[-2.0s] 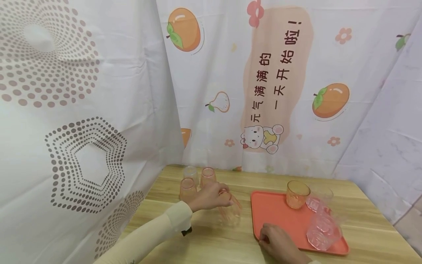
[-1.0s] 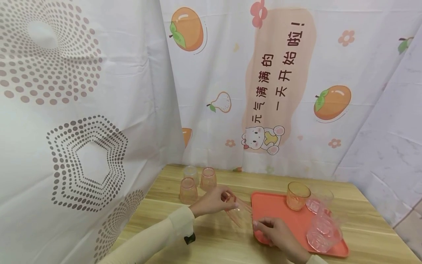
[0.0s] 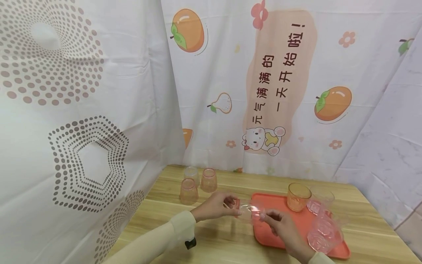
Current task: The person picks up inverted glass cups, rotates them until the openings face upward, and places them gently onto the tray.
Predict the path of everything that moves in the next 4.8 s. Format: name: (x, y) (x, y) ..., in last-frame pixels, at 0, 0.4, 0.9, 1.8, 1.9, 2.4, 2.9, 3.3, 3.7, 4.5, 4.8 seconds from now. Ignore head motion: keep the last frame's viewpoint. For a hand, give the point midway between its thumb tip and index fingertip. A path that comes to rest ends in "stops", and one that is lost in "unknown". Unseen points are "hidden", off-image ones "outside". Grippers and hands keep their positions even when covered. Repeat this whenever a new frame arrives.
pink glass cup: (249, 210) (259, 205) (266, 203) (275, 203) (276, 204) (280, 206) (285, 208) (289, 211) (292, 213) (296, 215) (296, 215)
left hand: (239, 209) (236, 222) (243, 232) (253, 238) stops
right hand: (260, 217) (267, 212) (273, 210) (283, 212) (284, 213) (289, 216) (294, 217) (298, 219) (299, 220) stops

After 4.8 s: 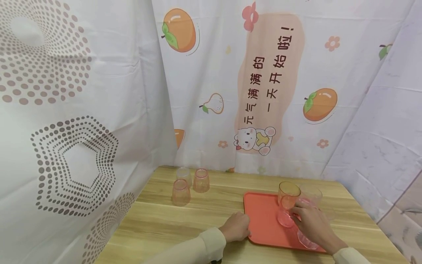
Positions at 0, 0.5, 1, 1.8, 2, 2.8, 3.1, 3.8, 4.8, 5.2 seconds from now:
left hand: (247, 238) (247, 238) (247, 237) (247, 238) (247, 240) (241, 233) (232, 222) unknown
right hand: (291, 219) (292, 220) (288, 218) (264, 240) (260, 246) (255, 249) stops

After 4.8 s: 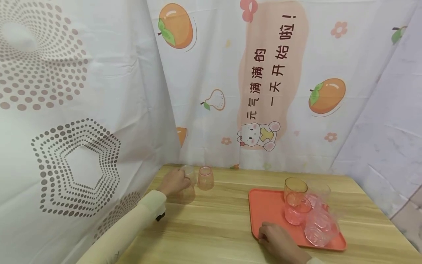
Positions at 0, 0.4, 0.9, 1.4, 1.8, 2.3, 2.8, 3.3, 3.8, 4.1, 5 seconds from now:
pink glass cup: (186, 192) (186, 193) (186, 193) (188, 194) (193, 196) (201, 198) (206, 202) (213, 204) (219, 205) (225, 207) (237, 210)
left hand: (182, 184) (185, 185) (185, 188) (184, 190) (188, 190) (198, 193) (201, 196) (207, 199) (215, 202) (222, 204) (234, 207)
right hand: (260, 246) (260, 246) (260, 247) (260, 247) (260, 247) (260, 247) (260, 247) (258, 244) (256, 236) (254, 230) (254, 221)

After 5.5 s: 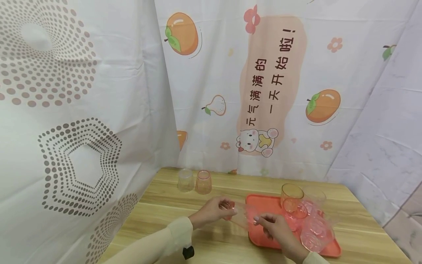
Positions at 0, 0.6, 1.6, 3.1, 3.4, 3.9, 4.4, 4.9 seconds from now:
pink glass cup: (243, 213) (252, 209) (259, 196) (268, 197) stops
left hand: (234, 212) (235, 225) (243, 238) (249, 242) stops
right hand: (254, 222) (260, 213) (264, 205) (272, 201) (274, 203) (273, 204) (274, 204) (269, 204)

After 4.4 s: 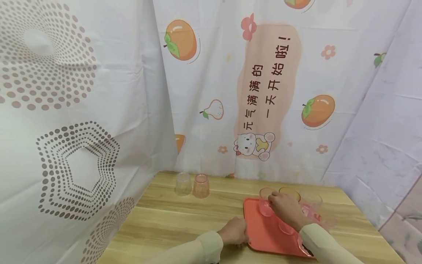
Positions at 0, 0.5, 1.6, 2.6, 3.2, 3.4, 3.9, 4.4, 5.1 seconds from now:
left hand: (248, 245) (247, 246) (248, 245) (247, 245) (233, 229) (224, 215) (200, 187) (187, 179) (183, 181)
right hand: (271, 207) (267, 207) (261, 234) (255, 255) stops

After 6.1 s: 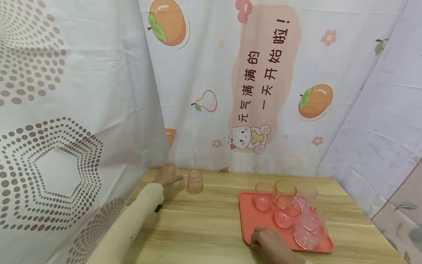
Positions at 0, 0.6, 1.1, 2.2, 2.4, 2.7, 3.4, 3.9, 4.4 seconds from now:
clear glass cup: (177, 181) (176, 183) (175, 189) (190, 200) (193, 202) (198, 205) (205, 208) (215, 213) (230, 219)
left hand: (175, 177) (172, 182) (173, 185) (188, 193) (192, 195) (197, 197) (204, 199) (211, 204) (218, 210)
right hand: (251, 252) (252, 253) (252, 253) (253, 253) (253, 253) (253, 253) (249, 247) (244, 234) (240, 222)

